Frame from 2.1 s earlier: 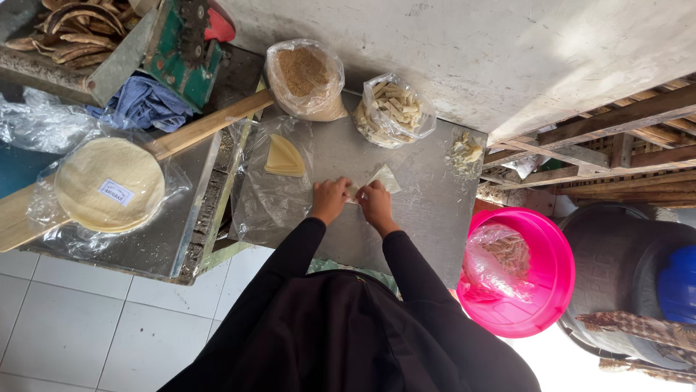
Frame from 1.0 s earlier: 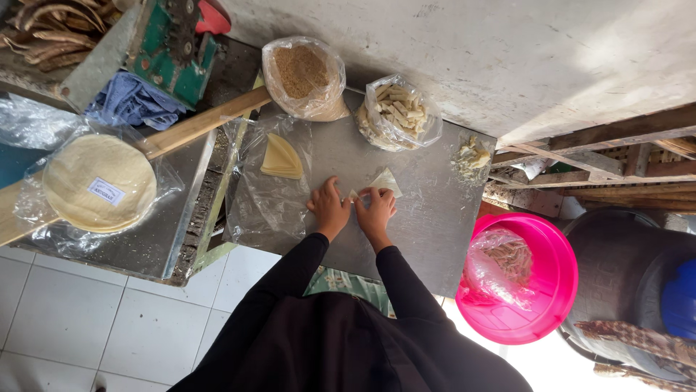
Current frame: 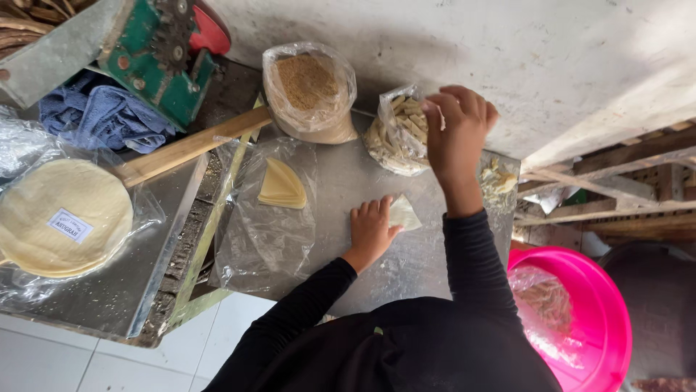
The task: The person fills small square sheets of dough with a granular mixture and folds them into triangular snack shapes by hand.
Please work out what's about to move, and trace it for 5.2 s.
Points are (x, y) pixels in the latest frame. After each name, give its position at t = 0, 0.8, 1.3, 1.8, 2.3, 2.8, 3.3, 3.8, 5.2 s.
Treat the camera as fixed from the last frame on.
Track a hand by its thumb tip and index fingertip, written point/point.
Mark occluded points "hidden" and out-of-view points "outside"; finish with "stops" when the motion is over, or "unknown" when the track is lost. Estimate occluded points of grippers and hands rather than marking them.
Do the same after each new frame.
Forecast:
triangular dough sheet: (403, 215) (392, 234) (394, 234) (396, 234) (401, 241) stops
small clear plastic spoon: hidden hidden (344, 105) (351, 95) (448, 212) (426, 235) (427, 243) (443, 240) hidden
left hand: (401, 228)/(389, 199) (390, 224)/(395, 209) (391, 223)/(388, 214) (390, 224)/(389, 207) (384, 226)/(389, 209) (386, 231)/(389, 213) (387, 229)/(390, 210) (390, 226)/(390, 208) (402, 230)/(398, 206)
right hand: (428, 105)/(431, 104) (337, 117)/(326, 115) (357, 98)/(357, 94) (386, 111)/(382, 105) (464, 222)/(461, 213) (447, 246)/(444, 240) (449, 253)/(445, 248) (460, 246)/(460, 242) (413, 236)/(417, 228)

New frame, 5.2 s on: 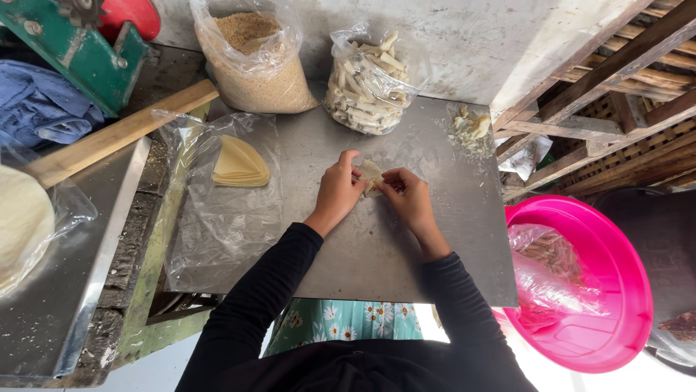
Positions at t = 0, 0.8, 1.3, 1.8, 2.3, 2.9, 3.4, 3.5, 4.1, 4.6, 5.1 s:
triangular dough sheet: (370, 177) (374, 183) (372, 187) (372, 180) (377, 184) (375, 198) (371, 209) (372, 210) (366, 195) (364, 199) hidden
left hand: (369, 181)/(357, 155) (371, 195)/(377, 172) (372, 192)/(374, 173) (370, 183)/(370, 168) (362, 188)/(371, 179) (368, 201)/(372, 192) (364, 205)/(366, 196) (367, 209)/(369, 198) (360, 187)/(347, 160) (359, 174)/(350, 152) (229, 178)/(217, 165)
right hand: (382, 186)/(385, 177) (378, 197)/(372, 184) (376, 188)/(375, 182) (378, 183)/(379, 178) (379, 188)/(380, 185) (378, 203)/(379, 198) (377, 209)/(379, 204) (377, 214)/(380, 207) (366, 186)/(379, 181) (368, 200)/(371, 194) (411, 87)/(406, 86)

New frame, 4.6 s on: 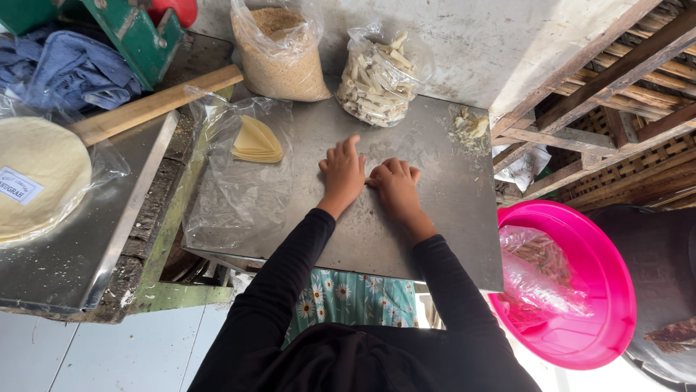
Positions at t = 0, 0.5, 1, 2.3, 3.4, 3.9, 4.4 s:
stack of triangular dough sheets: (257, 143) (256, 148) (263, 144) (373, 173) (360, 159) (353, 155) (372, 163)
triangular dough sheet: hidden hidden hidden hidden (440, 142) (388, 155) hidden
left hand: (364, 159)/(358, 138) (248, 149)/(238, 136) (255, 150)/(225, 137) (377, 167)/(382, 141) (356, 146)/(352, 133) (345, 139)/(343, 128) (370, 149)/(370, 140)
right hand: (370, 183)/(374, 177) (414, 78)/(410, 76) (387, 91)/(396, 80) (389, 177)/(394, 157) (446, 143)/(447, 141) (390, 172)/(381, 162) (377, 172)/(382, 154)

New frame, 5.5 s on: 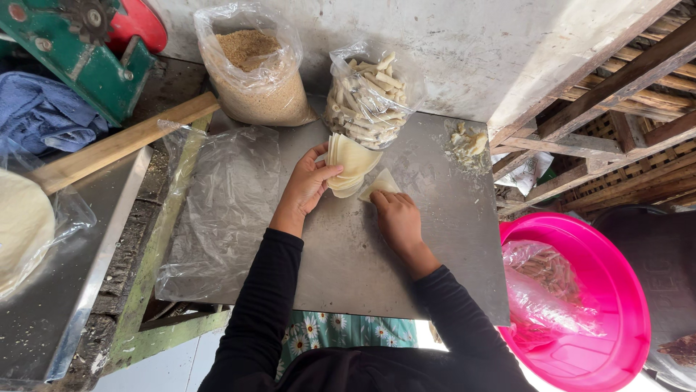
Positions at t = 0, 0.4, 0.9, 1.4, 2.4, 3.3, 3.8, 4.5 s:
stack of triangular dough sheets: (350, 164) (352, 166) (364, 175) (370, 178) (350, 164) (374, 183) (340, 154) (357, 166)
left hand: (340, 167)/(334, 145) (342, 168)/(336, 146) (354, 177)/(350, 154) (364, 181)/(366, 162) (342, 164)/(337, 145) (369, 183)/(371, 166) (331, 151)/(326, 134) (348, 164)/(346, 144)
right hand: (381, 203)/(375, 198) (367, 207)/(376, 187) (392, 185)/(400, 171) (372, 204)/(373, 187) (378, 214)/(368, 205) (374, 206)/(382, 180) (392, 201)/(388, 196) (377, 206)/(385, 193)

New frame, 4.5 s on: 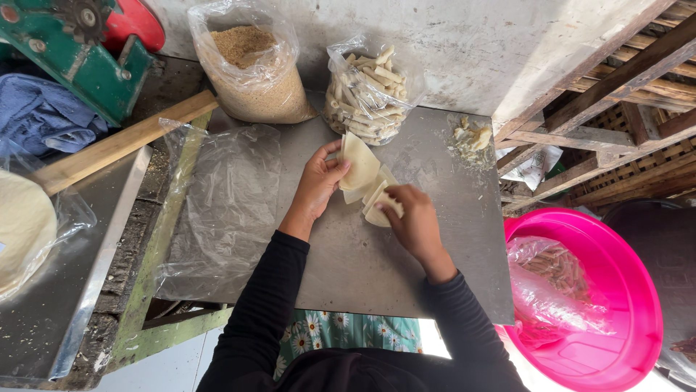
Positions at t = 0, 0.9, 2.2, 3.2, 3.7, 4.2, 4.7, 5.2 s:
stack of triangular dough sheets: (358, 166) (383, 178) (355, 159) (374, 167) (367, 161) (372, 165) (401, 197) (396, 199)
triangular dough sheet: hidden hidden hidden (414, 194) (383, 226) (382, 226) (380, 239) (380, 239)
left hand: (349, 163)/(347, 143) (372, 199)/(377, 156) (342, 163)/(335, 137) (364, 177)/(358, 143) (357, 170)/(347, 137) (361, 174)/(355, 140) (391, 215)/(396, 170) (391, 206)/(395, 176)
right hand: (378, 206)/(387, 193) (382, 208)/(386, 187) (367, 241)/(371, 219) (424, 203)/(426, 198) (387, 243)/(378, 229) (375, 247)/(374, 228) (401, 207)/(407, 195) (387, 225)/(394, 202)

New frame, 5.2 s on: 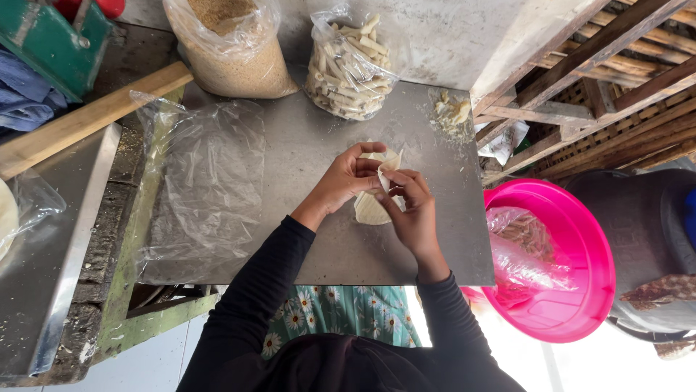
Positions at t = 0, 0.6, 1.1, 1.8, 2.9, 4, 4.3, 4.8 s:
stack of triangular dough sheets: (387, 172) (347, 135) (372, 152) (388, 199) (384, 189) (384, 197) stops
left hand: (383, 179)/(384, 149) (338, 136)/(329, 116) (363, 155)/(359, 128) (388, 205)/(381, 176) (370, 221)/(371, 199) (383, 212)/(359, 178) stops
right hand: (380, 198)/(386, 174) (391, 224)/(380, 208) (380, 232)/(370, 218) (408, 201)/(407, 198) (391, 217)/(384, 203) (453, 118)/(438, 105) (462, 122)/(447, 108) (404, 208)/(378, 200)

